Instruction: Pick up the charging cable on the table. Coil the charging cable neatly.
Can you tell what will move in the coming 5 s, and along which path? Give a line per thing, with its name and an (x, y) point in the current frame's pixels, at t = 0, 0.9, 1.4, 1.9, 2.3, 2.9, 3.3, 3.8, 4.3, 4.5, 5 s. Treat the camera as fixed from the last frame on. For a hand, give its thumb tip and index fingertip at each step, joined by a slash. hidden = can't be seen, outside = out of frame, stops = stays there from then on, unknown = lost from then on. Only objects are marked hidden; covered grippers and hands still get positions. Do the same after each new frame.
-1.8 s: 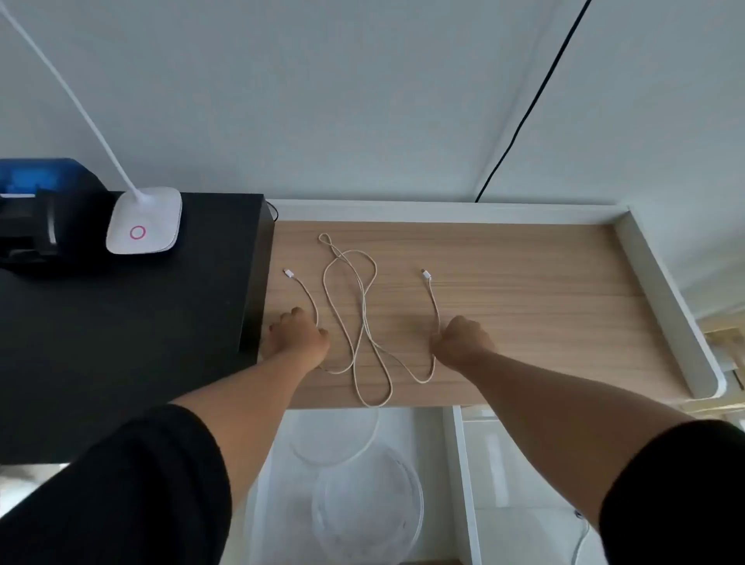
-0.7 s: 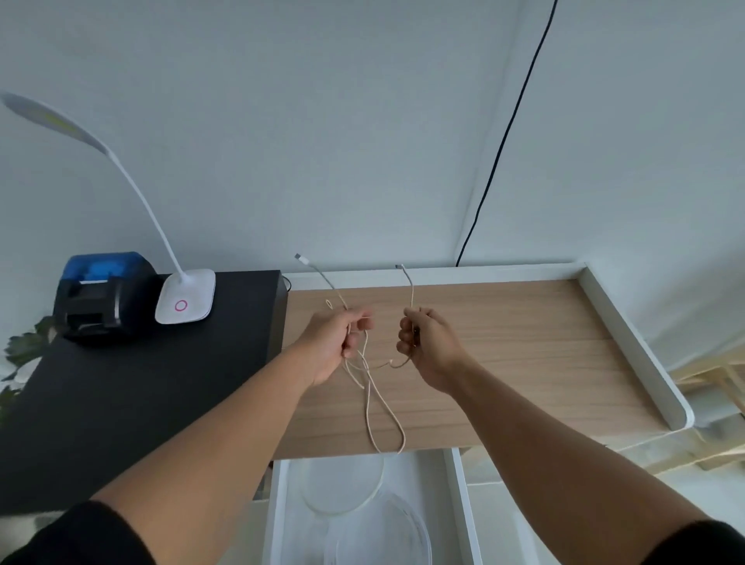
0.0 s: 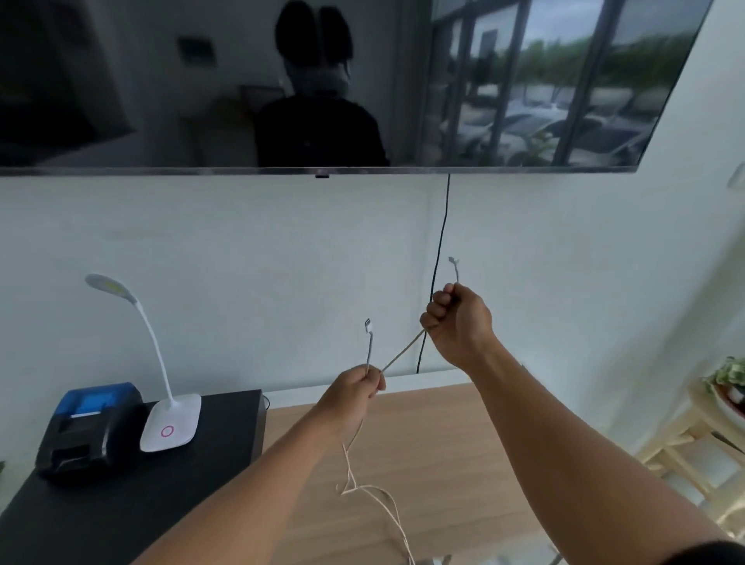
white charging cable: (378, 379) (334, 278) (351, 298) (361, 285) (372, 281) (390, 306) (381, 278) (377, 268) (365, 268) (377, 269) (370, 223)
left hand: (376, 372)/(380, 391) (351, 242)/(356, 268) (355, 280)/(355, 280) (364, 286)/(356, 297) (361, 291)/(359, 298) (376, 304)/(377, 334) (358, 261)/(380, 283) (345, 239)/(372, 246) (362, 266)/(342, 301) (371, 291)/(335, 322) (317, 272)/(303, 311)
right hand: (446, 295)/(448, 296) (422, 300)/(417, 308) (469, 105)/(470, 159) (427, 314)/(444, 322) (443, 147)/(424, 235) (365, 347)/(417, 342) (410, 223)/(396, 262) (394, 208)/(358, 238) (399, 191)/(372, 213) (408, 192)/(386, 218) (402, 153)/(388, 180)

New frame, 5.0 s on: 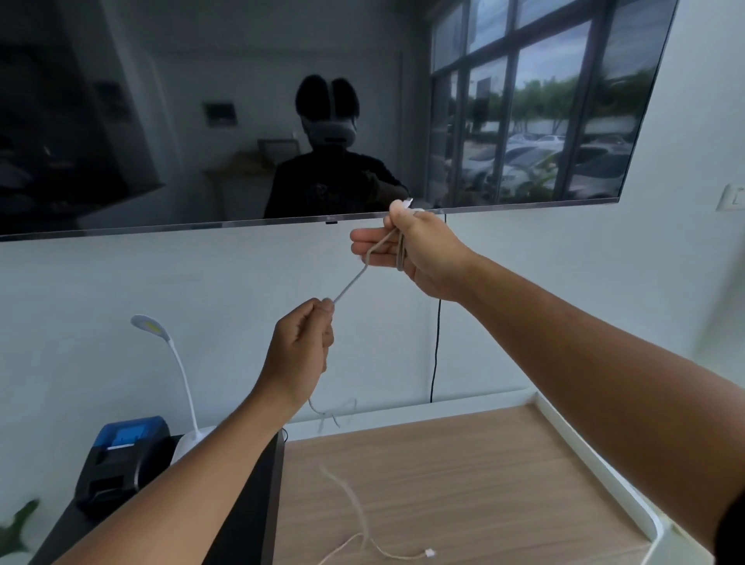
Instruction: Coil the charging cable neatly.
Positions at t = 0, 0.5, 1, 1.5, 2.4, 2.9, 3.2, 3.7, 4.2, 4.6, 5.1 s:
white charging cable: (370, 262) (359, 297) (389, 268) (398, 233) (420, 201) (397, 221) (410, 196) (429, 153) (386, 270) (396, 228) (377, 273)
left hand: (327, 305)/(316, 339) (350, 272)/(323, 293) (362, 296)/(351, 322) (370, 286)/(363, 312) (375, 255)/(365, 284) (371, 197)/(359, 223) (367, 200)/(351, 226) (361, 232)/(342, 257) (382, 212)/(367, 253) (377, 255)/(364, 293) (367, 218)/(364, 247)
right hand: (394, 204)/(384, 227) (361, 342)/(379, 356) (395, 225)/(384, 244) (386, 171)/(395, 222) (429, 154)/(427, 157) (378, 267)/(389, 256) (402, 209)/(394, 196) (414, 118)/(408, 133) (381, 244)/(351, 268) (414, 185)/(364, 210) (363, 209)/(341, 294)

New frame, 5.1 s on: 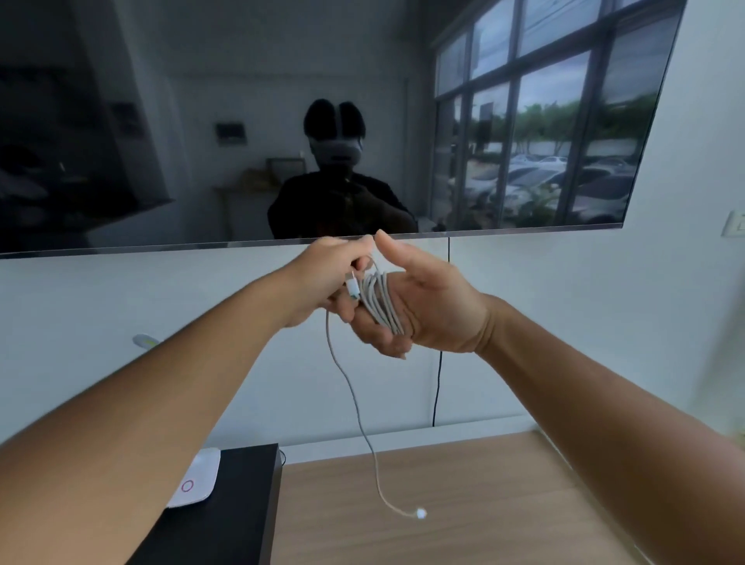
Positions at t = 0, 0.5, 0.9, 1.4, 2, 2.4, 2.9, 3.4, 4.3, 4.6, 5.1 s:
white charging cable: (380, 301) (401, 257) (402, 252) (384, 304) (385, 295) (372, 326) (367, 305) (373, 294) (382, 380) (387, 381) (379, 365)
left hand: (371, 244)/(367, 273) (386, 281)/(367, 316) (365, 292)/(344, 321) (361, 269)/(354, 312) (356, 302)/(341, 330) (359, 281)/(350, 308) (349, 299)/(345, 303) (368, 308)/(367, 301) (354, 355)/(383, 352) (364, 353)/(375, 354) (366, 339)/(367, 343)
right hand: (367, 238)/(343, 322) (425, 189)/(361, 235) (400, 193)/(354, 248) (381, 238)/(350, 323) (364, 251)/(331, 313) (368, 266)/(333, 334) (371, 257)/(332, 275) (387, 257)/(342, 278) (351, 373)/(345, 413) (357, 368)/(350, 401) (365, 342)/(381, 359)

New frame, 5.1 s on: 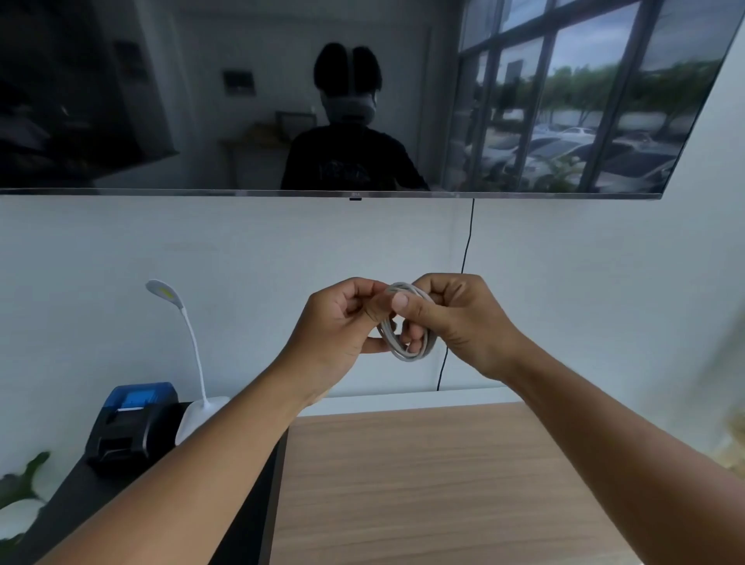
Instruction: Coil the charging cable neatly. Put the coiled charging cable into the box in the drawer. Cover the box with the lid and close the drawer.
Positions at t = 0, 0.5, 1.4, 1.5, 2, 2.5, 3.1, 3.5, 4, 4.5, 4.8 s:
white charging cable: (406, 322) (388, 380) outside outside outside outside outside outside stops
left hand: (394, 294)/(393, 299) (371, 355)/(377, 359) outside outside outside outside outside outside outside outside outside
right hand: (394, 297)/(408, 317) (392, 365)/(388, 363) outside outside outside outside outside outside outside outside outside

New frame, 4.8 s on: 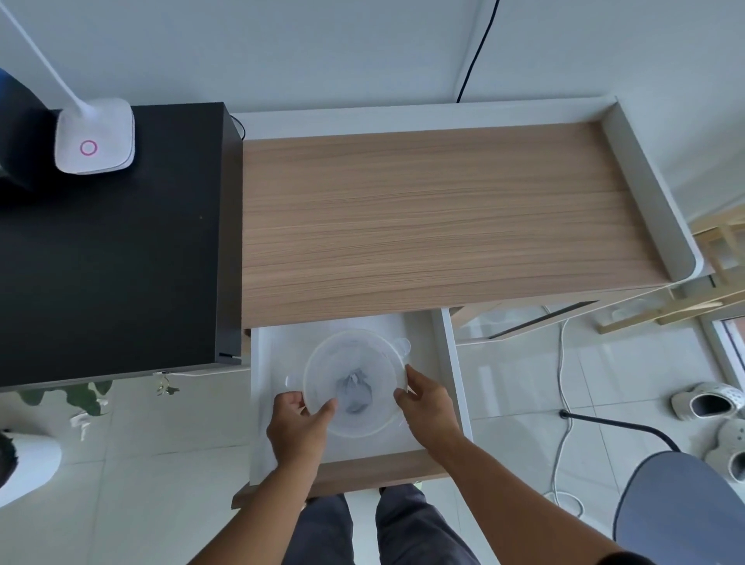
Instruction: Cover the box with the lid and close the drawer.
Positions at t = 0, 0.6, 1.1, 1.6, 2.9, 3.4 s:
white drawer with wooden front: (359, 405) (359, 405) (359, 405) (359, 405) (358, 402) (355, 359)
left hand: (338, 399)/(310, 399) (342, 405)/(304, 383) (351, 389)/(319, 330) (357, 391)/(348, 331) (259, 509)/(246, 494) (262, 408)/(269, 414)
right hand: (399, 391)/(403, 365) (395, 386)/(407, 354) (400, 385)/(425, 374) (388, 408)/(411, 391) (469, 468)/(490, 462) (453, 381)/(461, 390)

